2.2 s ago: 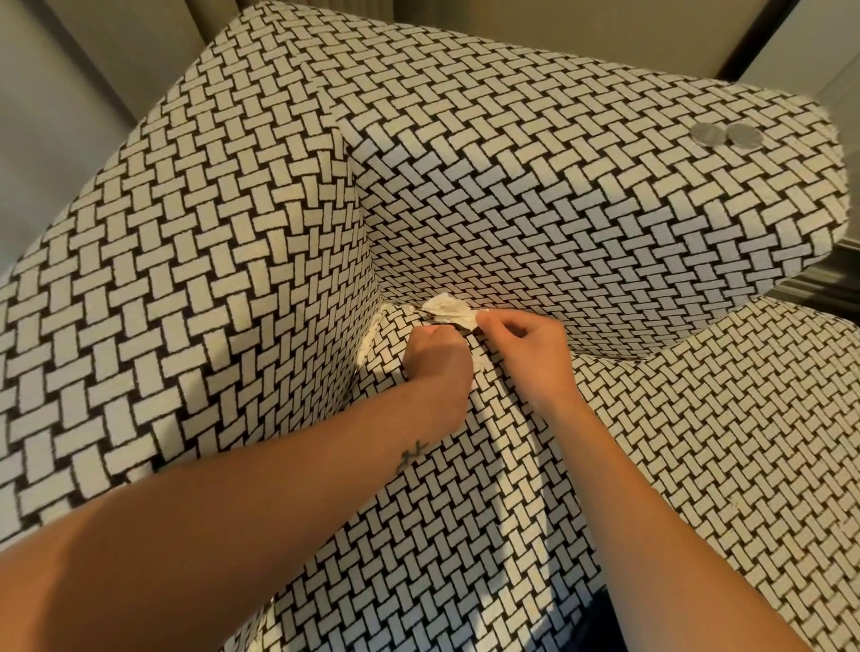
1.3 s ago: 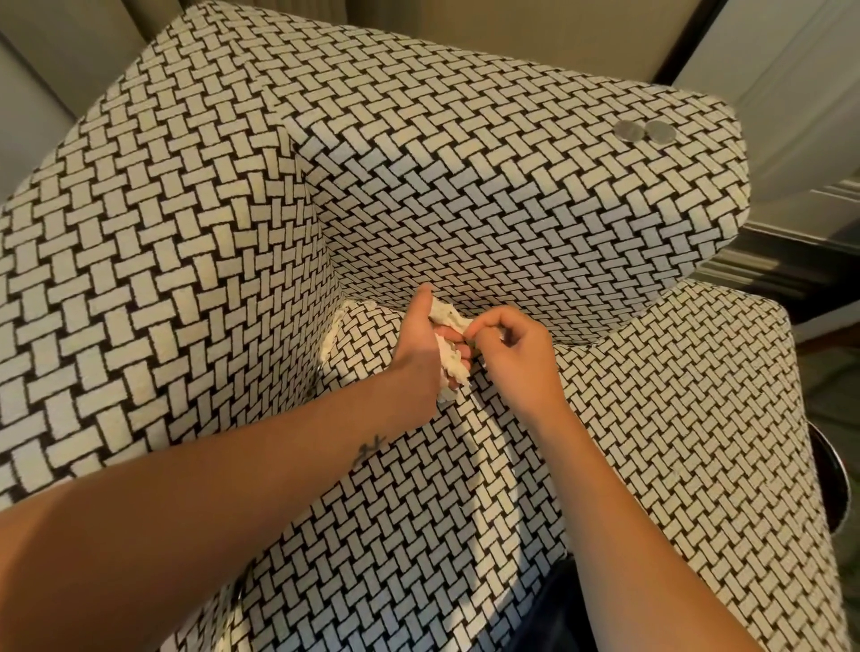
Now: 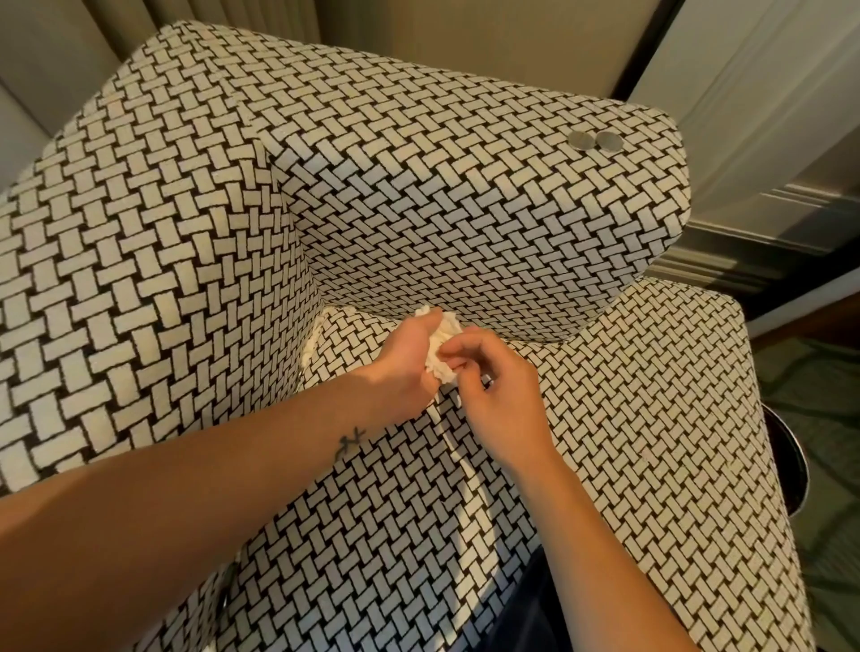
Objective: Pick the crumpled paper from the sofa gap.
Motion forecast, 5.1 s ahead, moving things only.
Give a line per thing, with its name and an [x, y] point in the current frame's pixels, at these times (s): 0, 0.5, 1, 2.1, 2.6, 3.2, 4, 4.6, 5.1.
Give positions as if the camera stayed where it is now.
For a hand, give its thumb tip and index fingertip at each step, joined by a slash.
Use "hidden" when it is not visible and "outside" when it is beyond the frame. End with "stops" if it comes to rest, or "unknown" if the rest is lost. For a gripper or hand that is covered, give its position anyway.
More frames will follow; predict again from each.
crumpled white paper wad: [442, 344] [452, 346] [453, 340] [511, 274] [503, 276] [499, 278] [500, 280] [479, 319] [337, 347]
silver coin: hidden hidden hidden [636, 156] [602, 153] hidden hidden [600, 154] [600, 154]
left hand: [434, 318]/[459, 334] [439, 318]/[459, 325] [438, 311]/[459, 325] [501, 222]/[532, 214] [488, 228]/[520, 227] [489, 232]/[517, 233] [486, 237]/[514, 236] [457, 277]/[485, 269] [308, 324]/[320, 306]
right hand: [463, 367]/[446, 352] [462, 349]/[473, 314] [473, 339]/[475, 316] [667, 147]/[645, 116] [623, 139]/[613, 114] [619, 146]/[606, 131] [620, 129]/[602, 133] [545, 239]/[524, 216] [425, 327]/[419, 309]

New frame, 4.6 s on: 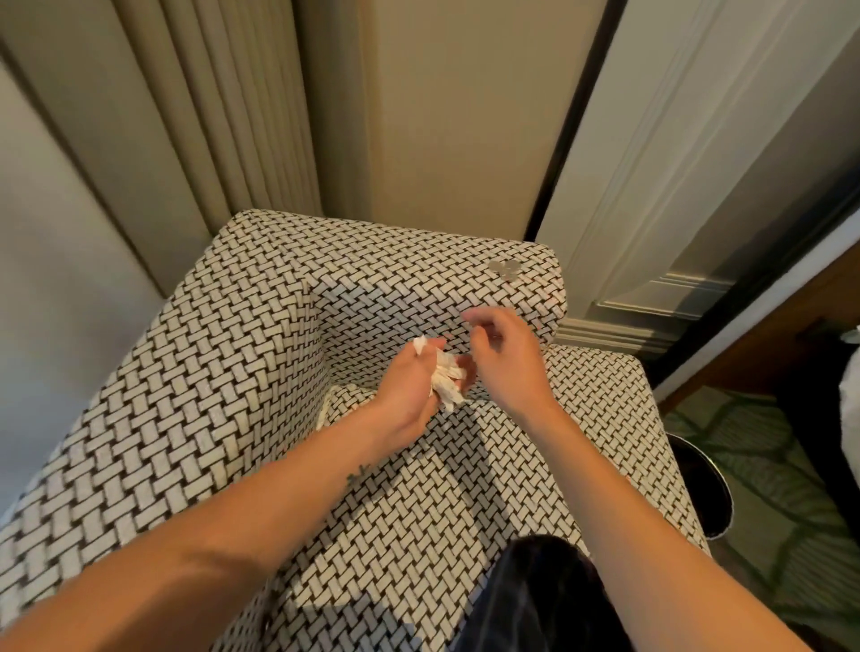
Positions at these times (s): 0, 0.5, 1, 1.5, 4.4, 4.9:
crumpled white paper wad: [446, 376] [351, 407] [351, 407] [359, 399] stops
left hand: [430, 351]/[447, 346] [331, 392]/[339, 379] [330, 387]/[347, 387] [342, 380]/[378, 381] [334, 384]/[353, 384] [331, 381]/[350, 375]
right hand: [478, 325]/[465, 313] [412, 389]/[406, 378] [390, 399]/[389, 388] [370, 396]/[363, 360] unknown

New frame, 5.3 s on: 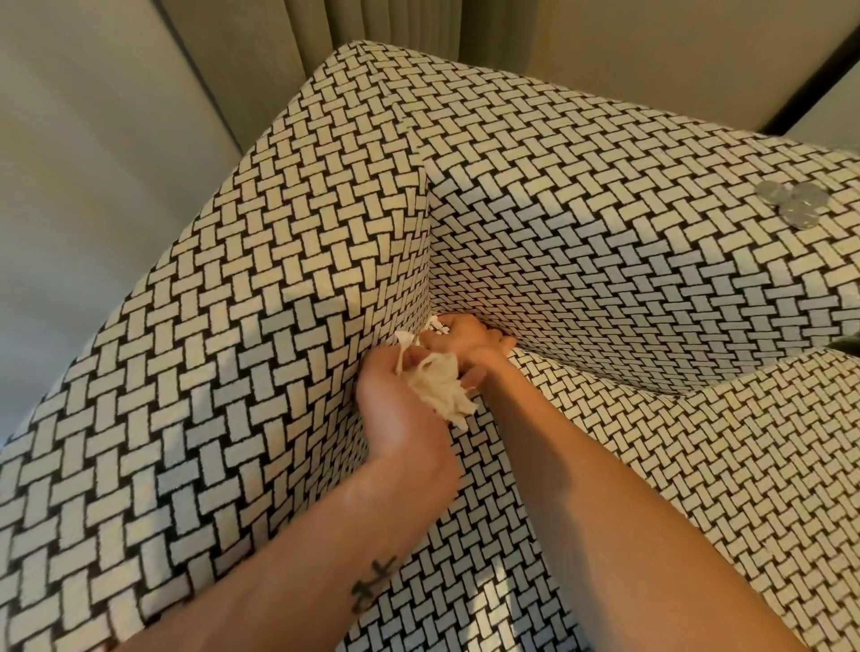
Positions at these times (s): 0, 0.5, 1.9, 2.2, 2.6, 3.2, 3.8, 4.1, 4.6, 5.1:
crumpled white paper wad: [438, 383] [436, 398] [436, 412] [440, 409] [447, 401] [455, 395] [452, 394] [449, 394] [447, 400] [454, 391]
small crumpled white paper scrap: hidden hidden [437, 319] [437, 318] [442, 316] [442, 318] [446, 318] [447, 317] [456, 314] [464, 345]
left hand: [403, 347]/[436, 347] [403, 361]/[434, 358] [402, 369]/[440, 375] [409, 361]/[446, 376] [420, 355]/[459, 368] [431, 350]/[470, 367] [427, 348]/[466, 364] [421, 350]/[460, 366] [423, 351]/[461, 357] [429, 349]/[474, 353]
right hand: [429, 332]/[437, 329] [436, 317]/[442, 327] [441, 315]/[440, 315] [430, 314]/[440, 316] [441, 308]/[443, 314] [446, 310]/[447, 321] [448, 310]/[450, 316] [452, 313]/[446, 319] [457, 308]/[447, 319] [466, 346]/[448, 340]

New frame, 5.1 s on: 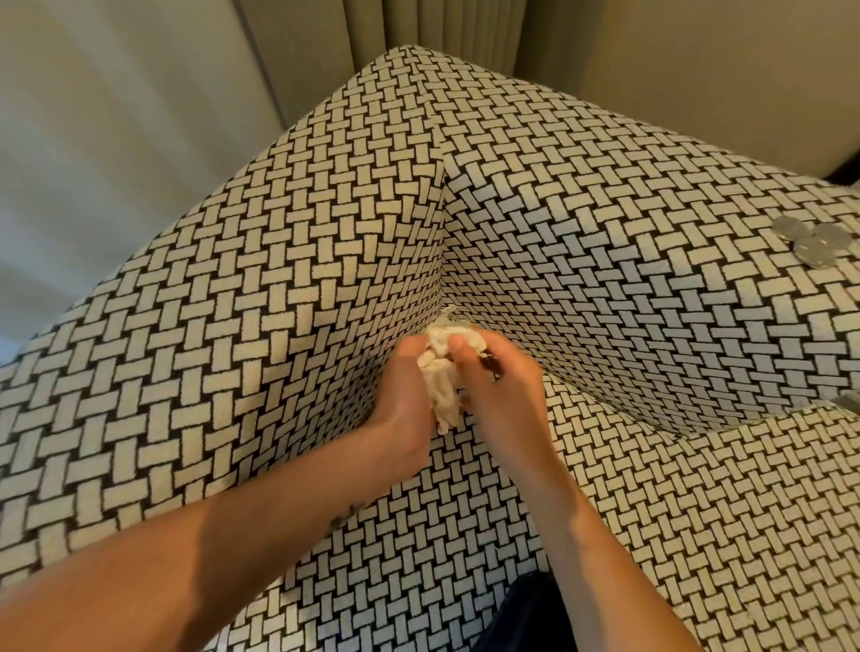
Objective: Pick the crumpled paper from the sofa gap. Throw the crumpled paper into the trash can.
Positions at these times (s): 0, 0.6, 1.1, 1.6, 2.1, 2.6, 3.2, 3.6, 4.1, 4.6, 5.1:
crumpled white paper wad: [441, 382] [463, 387] [484, 382] [595, 456] outside outside outside outside outside hidden hidden
left hand: [424, 337]/[467, 348] [462, 351]/[486, 359] [480, 365]/[500, 347] [596, 412]/[635, 421] outside outside outside outside outside outside [437, 421]/[456, 413]
right hand: [458, 338]/[442, 330] [473, 372]/[458, 347] [467, 413]/[488, 343] [592, 470]/[594, 394] [857, 642]/outside outside outside outside outside outside [555, 456]/[541, 423]

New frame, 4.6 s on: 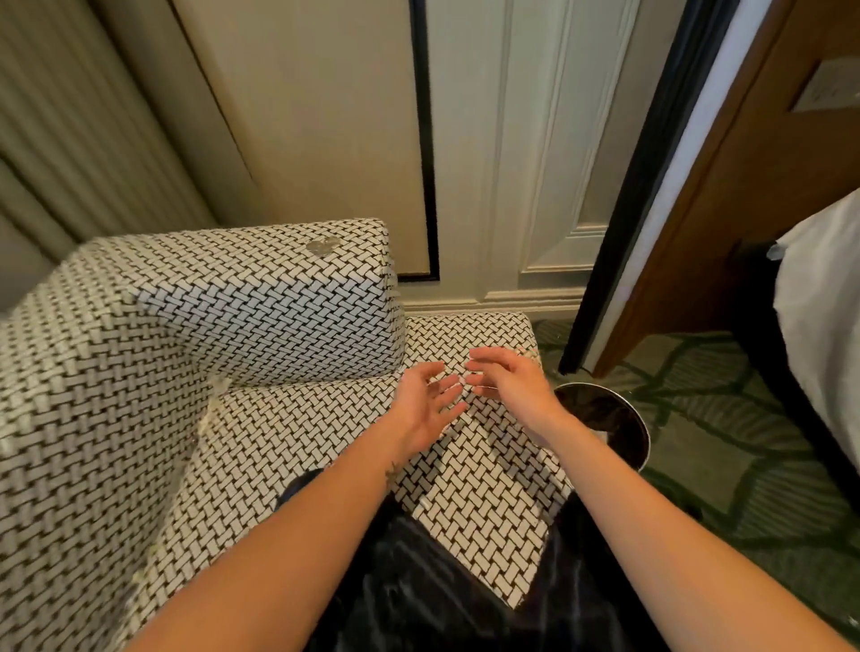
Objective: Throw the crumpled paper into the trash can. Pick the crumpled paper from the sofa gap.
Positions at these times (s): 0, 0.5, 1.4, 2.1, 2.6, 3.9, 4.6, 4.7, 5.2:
crumpled white tissue strip: [218, 387] [218, 387] [211, 400] [212, 399] [208, 391] [201, 407] [218, 436] [217, 440] [213, 443]
left hand: [438, 373]/[447, 367] [208, 442]/[223, 431] [186, 433]/[228, 434] [181, 431]/[231, 429] [182, 432]/[231, 430] [181, 433]/[231, 428] [213, 436]/[230, 429] [212, 438]/[231, 428] [209, 434]/[236, 422]
right hand: [483, 365]/[469, 352] [270, 408]/[260, 397] [206, 404]/[217, 392] [202, 411]/[221, 403] [204, 402]/[228, 409] [215, 399]/[238, 412] [216, 404]/[209, 392] [215, 414]/[205, 393] [207, 416]/[222, 385]

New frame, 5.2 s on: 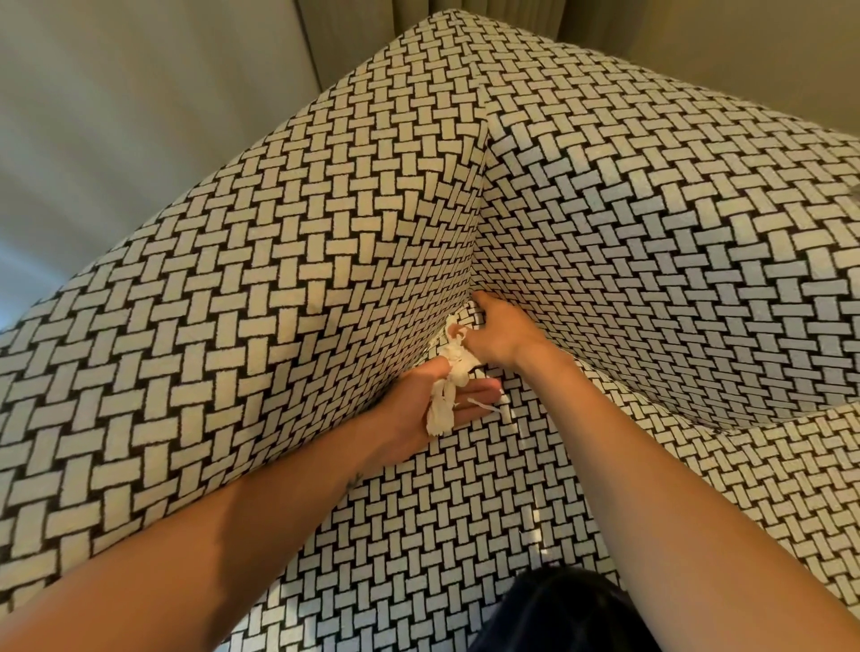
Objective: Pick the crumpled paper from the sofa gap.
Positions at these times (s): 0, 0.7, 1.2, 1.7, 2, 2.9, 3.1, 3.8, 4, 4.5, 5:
crumpled white tissue strip: [450, 375] [450, 381] [450, 383] [439, 386] [445, 397] [461, 401] [463, 401] [441, 423] [424, 439] stops
left hand: [455, 365]/[484, 364] [453, 365]/[480, 361] [454, 366]/[481, 367] [440, 357]/[477, 355] [446, 359]/[478, 369] [468, 367]/[475, 373] [469, 367]/[480, 369] [447, 372]/[477, 389] [422, 394]/[454, 403] [409, 402]/[441, 393] [407, 404]/[434, 392]
right hand: [450, 328]/[474, 291] [443, 329]/[456, 307] [444, 328]/[442, 328] [451, 365]/[439, 364] [474, 369]/[459, 338] [497, 410]/[489, 372] [497, 418]/[491, 373] [450, 413]/[444, 380] [433, 426]/[421, 376] [440, 394]/[426, 389] [425, 356]/[443, 319]

